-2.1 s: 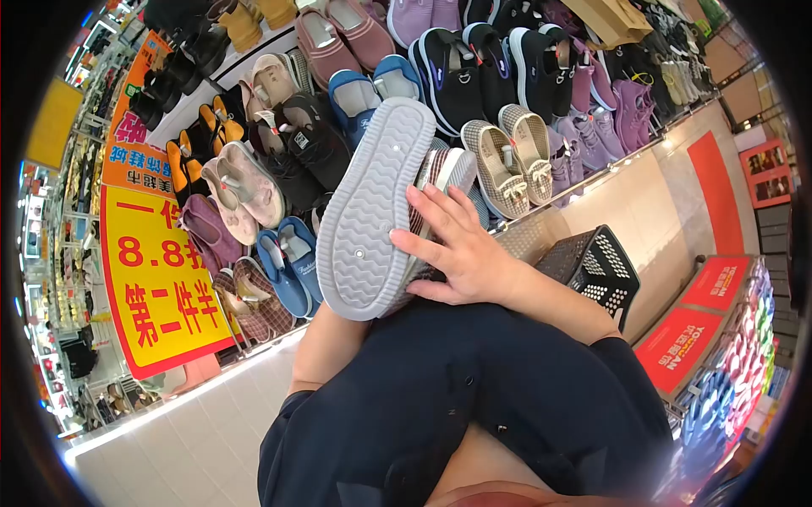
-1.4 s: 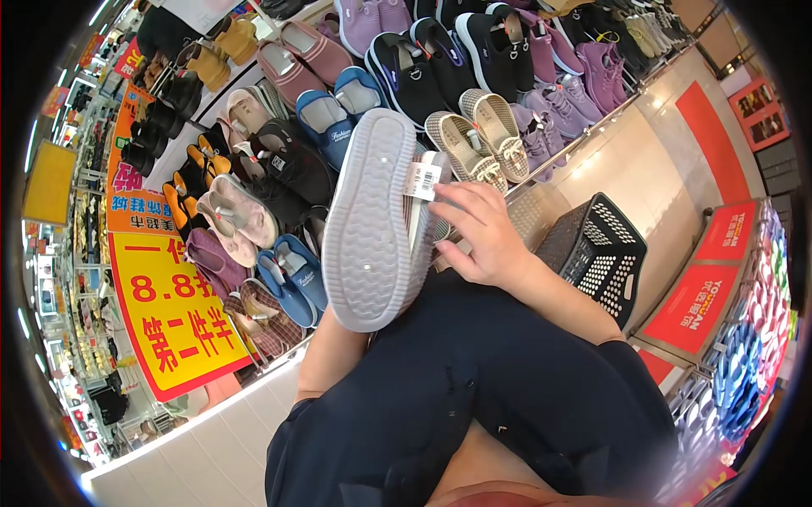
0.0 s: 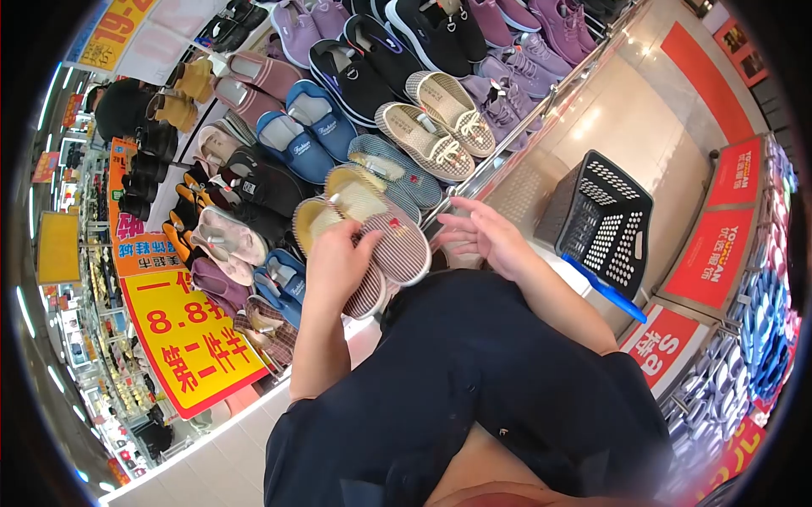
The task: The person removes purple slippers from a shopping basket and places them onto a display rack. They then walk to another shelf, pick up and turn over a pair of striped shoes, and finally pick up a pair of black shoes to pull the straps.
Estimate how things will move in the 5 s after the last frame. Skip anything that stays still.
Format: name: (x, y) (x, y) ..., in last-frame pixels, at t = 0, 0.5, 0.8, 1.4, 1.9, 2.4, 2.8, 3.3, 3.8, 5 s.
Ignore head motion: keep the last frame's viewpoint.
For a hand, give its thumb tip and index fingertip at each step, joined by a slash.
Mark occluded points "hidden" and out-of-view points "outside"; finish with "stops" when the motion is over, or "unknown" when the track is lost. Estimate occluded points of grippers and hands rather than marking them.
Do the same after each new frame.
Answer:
pair of red-and-white striped slip-on shoes: (362, 241) (371, 184) (366, 183) (378, 181) (378, 183) (379, 183) (379, 181) (381, 182) (377, 179) (362, 181)
black shopping basket with blue handle: (598, 223) (598, 223) (598, 223) (603, 219) (604, 245) (585, 261) (584, 254) (573, 224) (563, 217) (533, 228)
left hand: (377, 234)/(361, 235) (397, 186)/(378, 176) (391, 186)/(372, 187) (397, 180)/(383, 186) (395, 181)/(383, 185) (396, 181)/(383, 188) (397, 180)/(384, 188) (395, 181)/(383, 186) (395, 181)/(384, 184) (389, 186)/(379, 191)
right hand: (473, 212)/(453, 200) (476, 225)/(460, 218) (480, 225)/(469, 217) (595, 273)/(602, 285) (580, 298)/(579, 310) (610, 357)/(628, 371) (624, 343)/(622, 343) (629, 303)/(626, 304) (630, 300)/(626, 302) (626, 294)/(629, 301)

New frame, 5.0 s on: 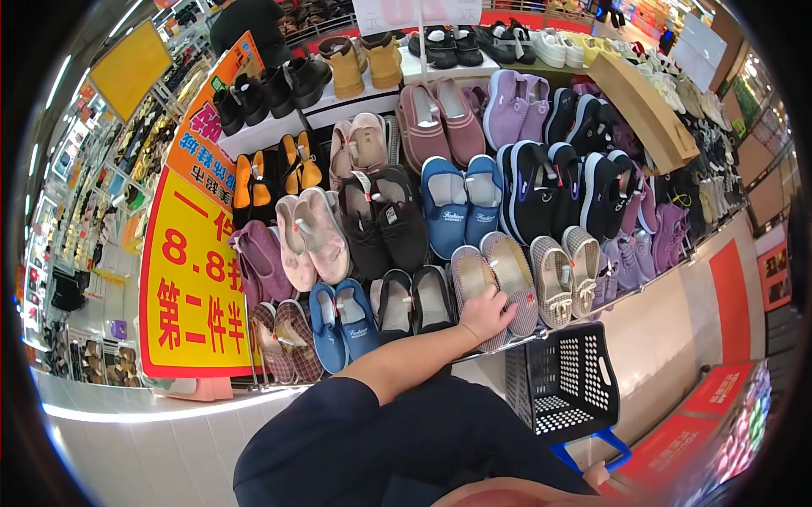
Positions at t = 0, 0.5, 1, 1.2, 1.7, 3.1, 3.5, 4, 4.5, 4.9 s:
left hand: (515, 306)/(501, 304) (514, 304)/(500, 302) (513, 306)/(500, 302) (513, 307)/(501, 304) (512, 314)/(505, 302) (405, 341)/(392, 319) (408, 339)/(393, 316) (407, 339)/(391, 314) (371, 327)/(359, 309) (355, 305)/(334, 303)
right hand: (601, 458)/(599, 464) (596, 461)/(596, 468) (602, 459)/(601, 472) (600, 461)/(603, 474) (522, 387)/(552, 364) (490, 329)/(493, 301) stops

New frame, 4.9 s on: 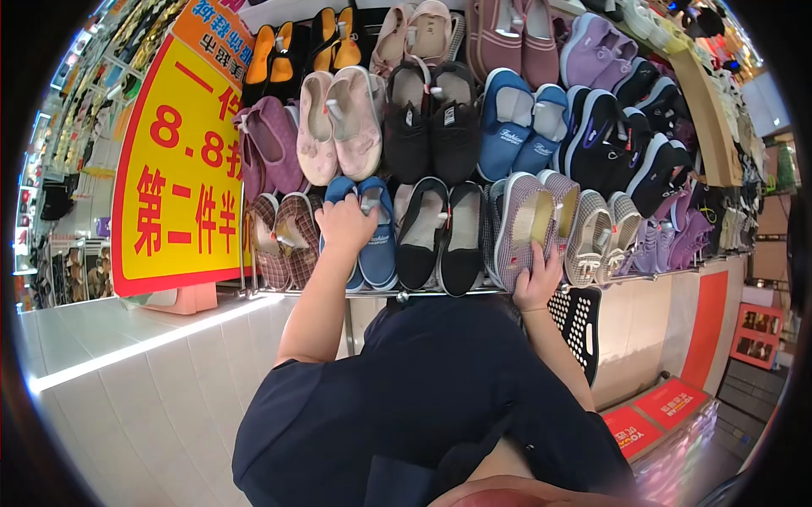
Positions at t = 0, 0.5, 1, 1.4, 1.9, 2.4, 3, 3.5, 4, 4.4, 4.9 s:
left hand: (377, 210)/(351, 204) (392, 229)/(370, 225) (390, 245)/(382, 229) (494, 202)/(494, 185) (539, 155)/(535, 141) (543, 155)/(545, 144) (540, 158)/(533, 152) (518, 152)/(509, 130) (479, 229)/(482, 195) (387, 274)/(354, 248) (386, 275)/(354, 250)

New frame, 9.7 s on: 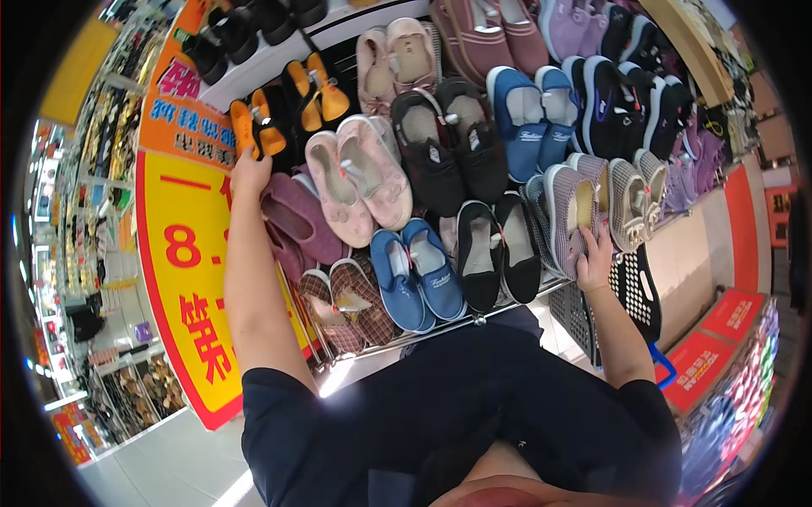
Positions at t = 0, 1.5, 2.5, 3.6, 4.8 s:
pair of black strap shoes with orange insoles: (259, 129) (383, 207) (615, 340) (649, 341) (611, 307)
left hand: (266, 155)/(252, 147) (369, 240)/(375, 230) (614, 354)/(608, 349) (645, 375)/(639, 372) (588, 344)/(582, 283)
right hand: (582, 257)/(585, 228) (586, 260)/(588, 231) (647, 318)/(646, 306) (668, 328)/(673, 320) (634, 314)/(635, 303)

